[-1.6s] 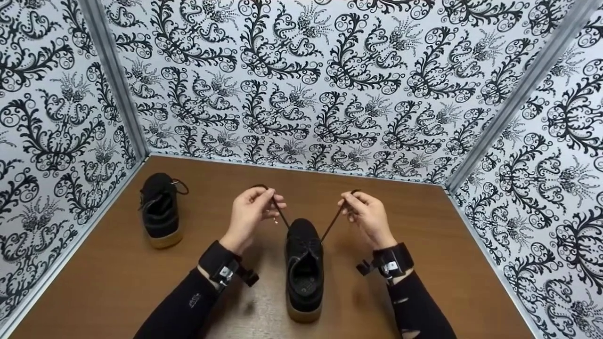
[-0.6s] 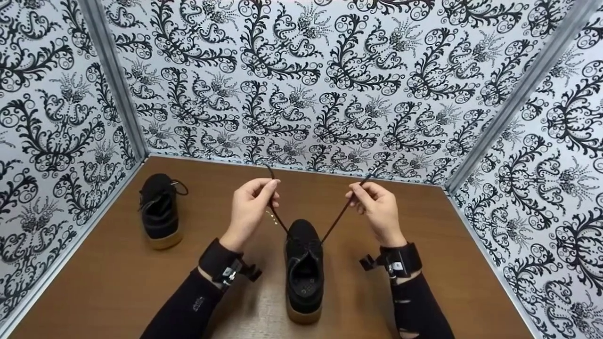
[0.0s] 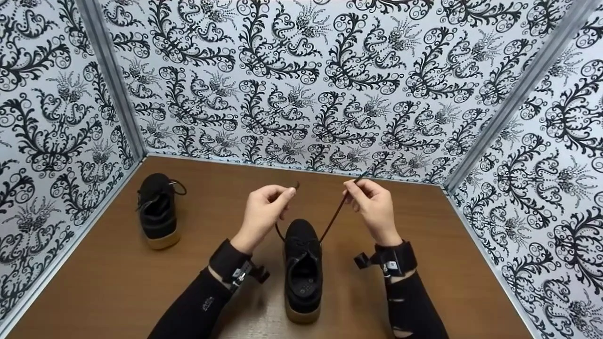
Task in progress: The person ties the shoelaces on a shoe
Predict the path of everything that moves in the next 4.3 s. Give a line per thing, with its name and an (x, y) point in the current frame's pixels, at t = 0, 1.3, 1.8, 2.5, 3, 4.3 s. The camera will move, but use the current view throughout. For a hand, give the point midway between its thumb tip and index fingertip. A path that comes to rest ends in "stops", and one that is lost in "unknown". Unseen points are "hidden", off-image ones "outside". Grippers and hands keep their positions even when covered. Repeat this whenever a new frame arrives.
black shoelace: (304, 244) (317, 236) (319, 230) (316, 224) stops
left hand: (296, 196) (320, 213) (326, 215) (324, 212) (320, 213) (318, 210)
right hand: (347, 188) (342, 190) (338, 191) (344, 183) (353, 180) (324, 212)

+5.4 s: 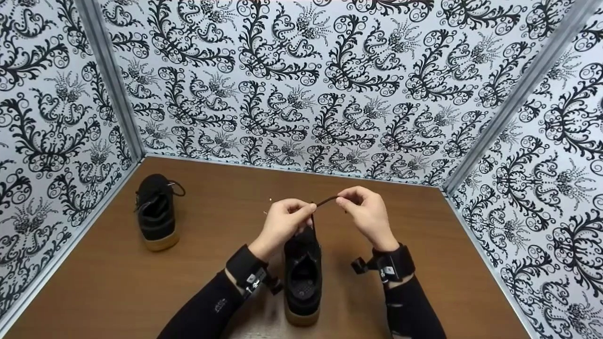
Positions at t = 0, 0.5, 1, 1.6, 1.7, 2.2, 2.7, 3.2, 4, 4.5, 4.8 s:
black shoelace: (314, 220) (315, 221) (313, 222) (311, 223) (312, 223) (311, 224) (311, 225) (310, 226) (306, 234) (304, 244) (305, 245)
left hand: (317, 212) (315, 212) (313, 213) (311, 212) (311, 212) (311, 212) (313, 211) (311, 208) (287, 223) (272, 246) (272, 255)
right hand: (340, 200) (332, 208) (321, 215) (318, 223) (319, 222) (322, 227) (311, 241) (321, 236) (347, 228) (362, 233) (359, 236)

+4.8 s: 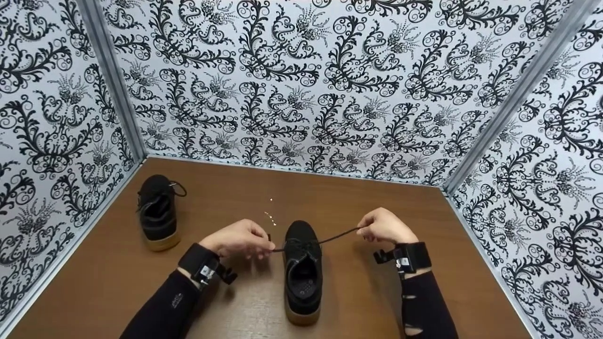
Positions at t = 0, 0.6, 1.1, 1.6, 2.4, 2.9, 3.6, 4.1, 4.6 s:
left hand: (273, 254) (295, 256) (297, 257) (283, 263) (291, 262) (288, 261) (290, 264) (290, 260) (287, 254)
right hand: (359, 235) (321, 252) (322, 255) (333, 258) (324, 260) stops

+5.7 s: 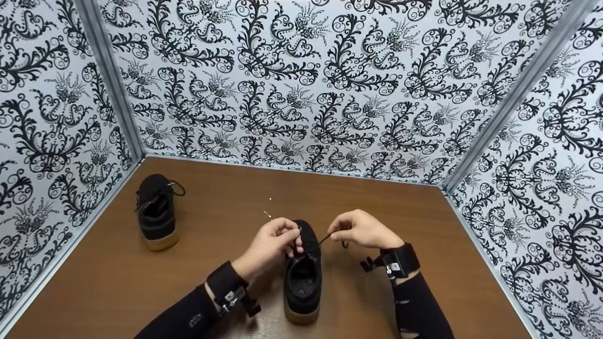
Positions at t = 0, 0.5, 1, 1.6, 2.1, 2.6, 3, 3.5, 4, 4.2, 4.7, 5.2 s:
right hand: (331, 239) (334, 232) (333, 233) (334, 234) (336, 227) (334, 223) (332, 223) (331, 220) (329, 217) (327, 216) (333, 223) (311, 220)

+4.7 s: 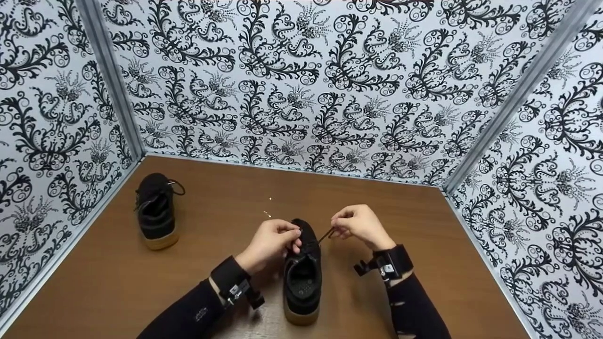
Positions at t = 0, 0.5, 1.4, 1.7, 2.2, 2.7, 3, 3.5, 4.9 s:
black shoelace: (310, 246) (306, 241) (306, 241) (306, 241) (304, 241) (302, 242) (301, 242) (298, 244) (294, 244)
left hand: (303, 235) (303, 237) (303, 235) (303, 235) (298, 237) (294, 242) (293, 242) (293, 241) (283, 234)
right hand: (333, 224) (311, 220) (311, 230) (310, 231) (311, 232) (310, 233) (309, 234) (306, 242) (296, 258)

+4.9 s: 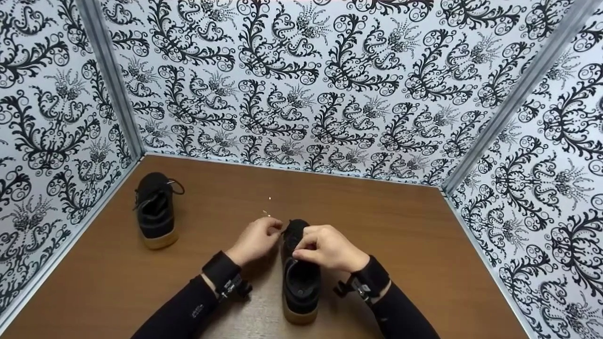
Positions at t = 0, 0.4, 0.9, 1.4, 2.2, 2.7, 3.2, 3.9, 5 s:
left hand: (282, 233) (280, 242) (279, 253) (273, 254) (280, 263) (287, 276) (296, 275) (278, 262) (291, 263)

